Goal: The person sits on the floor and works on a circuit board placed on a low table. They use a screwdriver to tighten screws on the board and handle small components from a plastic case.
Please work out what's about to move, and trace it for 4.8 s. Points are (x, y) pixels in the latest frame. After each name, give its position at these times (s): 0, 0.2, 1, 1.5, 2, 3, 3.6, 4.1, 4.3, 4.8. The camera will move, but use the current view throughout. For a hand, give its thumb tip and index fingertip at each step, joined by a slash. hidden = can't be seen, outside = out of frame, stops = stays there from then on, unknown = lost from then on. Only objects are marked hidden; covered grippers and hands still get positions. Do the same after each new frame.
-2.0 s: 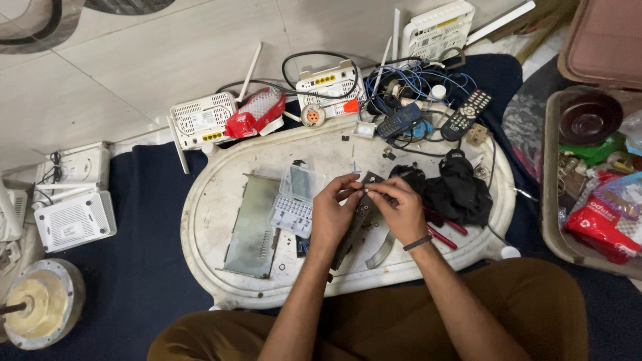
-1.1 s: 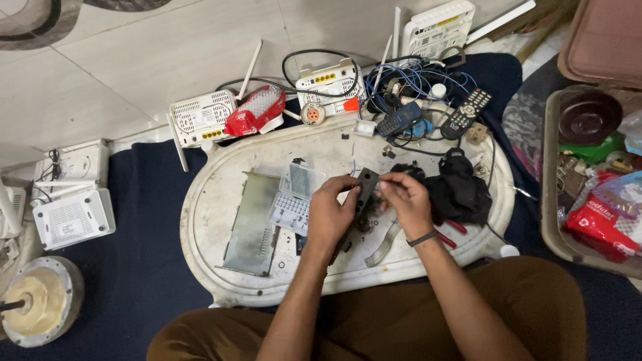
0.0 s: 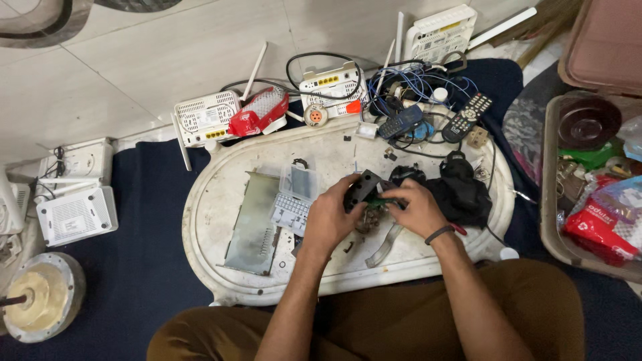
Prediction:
black metal chassis with circuit board: (363, 201) (361, 198) (368, 194) (360, 193) (369, 197) (373, 198) (371, 198) (374, 197) stops
left hand: (363, 206)/(356, 175) (370, 208)/(360, 186) (366, 211)/(367, 188) (361, 210)/(344, 174) (371, 220)/(359, 181) (374, 218)/(367, 183) (369, 217)/(363, 183) stops
right hand: (390, 209)/(385, 197) (385, 212)/(384, 203) (378, 200)/(379, 192) (372, 195)/(383, 192) (377, 199)/(381, 197) (383, 198)/(389, 206) stops

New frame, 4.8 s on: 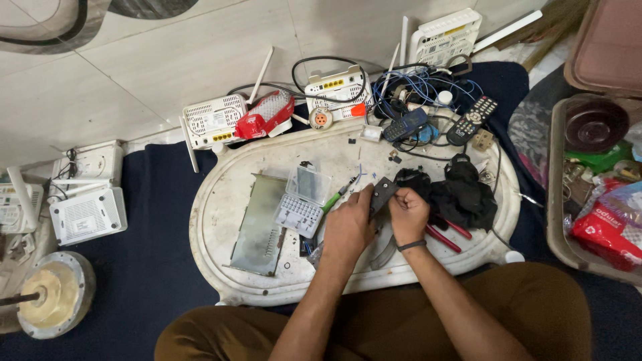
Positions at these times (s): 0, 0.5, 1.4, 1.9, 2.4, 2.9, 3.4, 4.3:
right hand: (391, 195)/(390, 196) (387, 192)/(386, 205) (387, 203)/(392, 210) (379, 203)/(377, 205) (379, 204)/(376, 202) (379, 199)/(375, 202) (380, 199)/(377, 203) (419, 186)/(414, 181)

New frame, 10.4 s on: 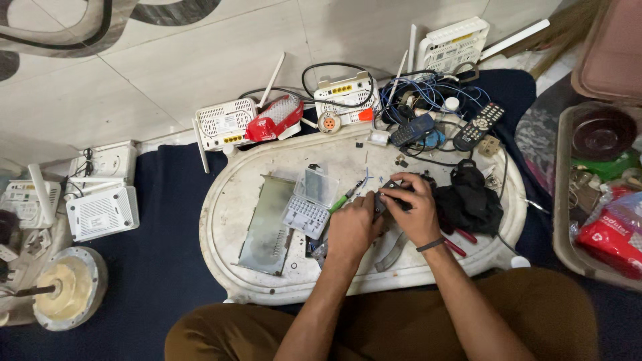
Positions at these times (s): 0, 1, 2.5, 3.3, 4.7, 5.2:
right hand: (384, 200)/(382, 188) (381, 200)/(392, 195) (384, 210)/(388, 192) (378, 210)/(385, 199) stops

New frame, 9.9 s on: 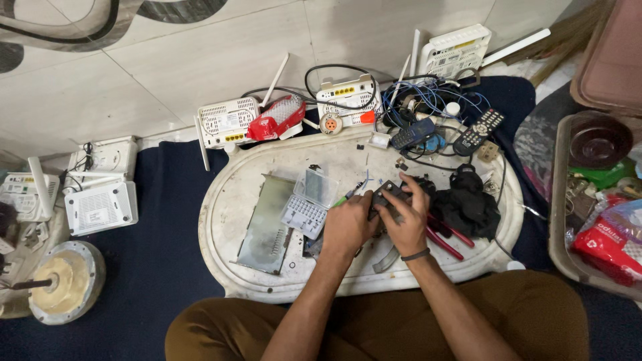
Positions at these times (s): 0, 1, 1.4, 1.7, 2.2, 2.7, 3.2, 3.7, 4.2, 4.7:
left hand: (376, 214)/(369, 197) (377, 217)/(369, 196) (377, 217)/(369, 196) (377, 215)/(372, 194) (378, 214)/(369, 202) (372, 211)/(373, 197) (377, 214)/(373, 188) (380, 218)/(375, 187) (377, 218)/(372, 180) (379, 218)/(374, 181)
right hand: (377, 208)/(383, 192) (391, 200)/(392, 196) (394, 200)/(387, 193) (392, 199)/(389, 193) (387, 201)/(385, 192) (391, 200)/(384, 193) (390, 201)/(386, 190) (394, 199)/(389, 195) (392, 208)/(387, 205) (392, 202)/(386, 194)

